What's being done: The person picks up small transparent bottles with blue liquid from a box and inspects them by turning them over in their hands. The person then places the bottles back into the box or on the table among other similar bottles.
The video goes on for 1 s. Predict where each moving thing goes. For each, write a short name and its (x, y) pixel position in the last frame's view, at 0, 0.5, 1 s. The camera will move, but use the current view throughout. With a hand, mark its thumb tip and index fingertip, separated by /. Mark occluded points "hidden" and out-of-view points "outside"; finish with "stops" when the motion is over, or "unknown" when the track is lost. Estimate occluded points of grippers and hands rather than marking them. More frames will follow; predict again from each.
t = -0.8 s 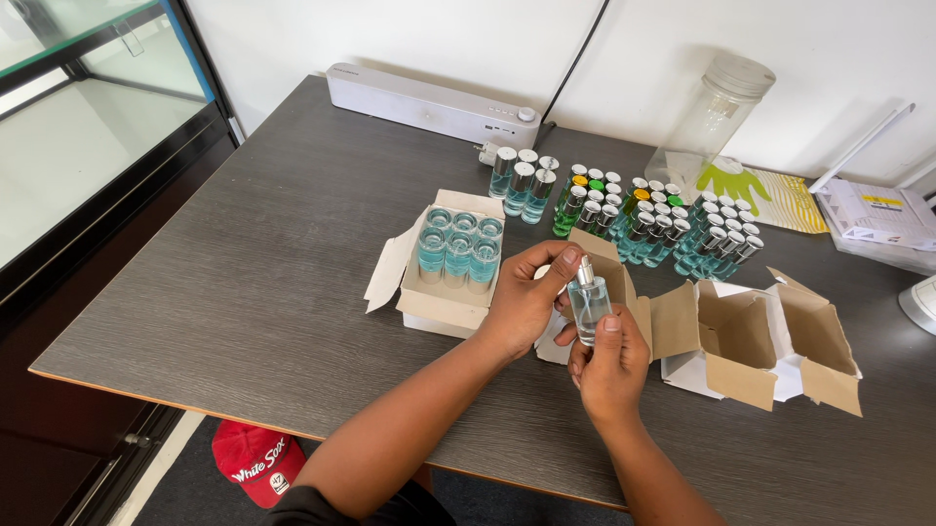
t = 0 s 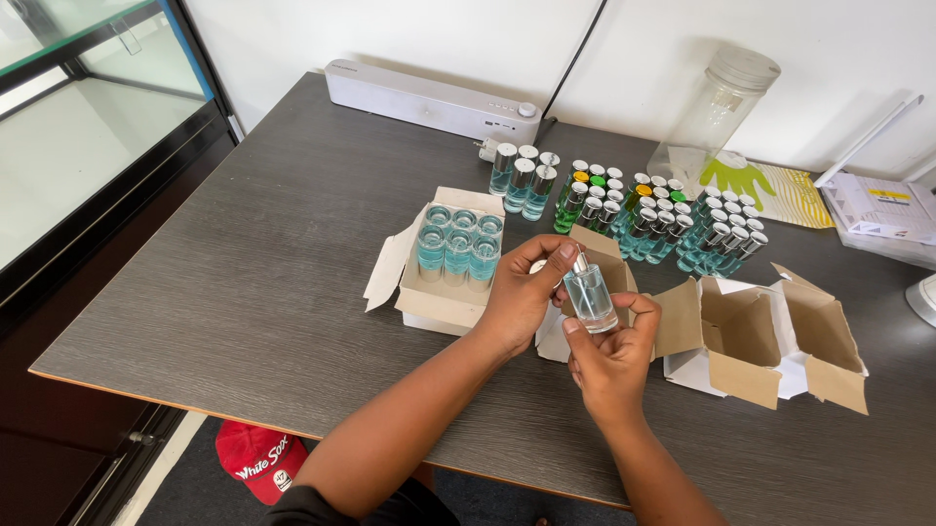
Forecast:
right hand: (572, 325)/(611, 302) (595, 315)/(606, 301) (615, 311)/(584, 316)

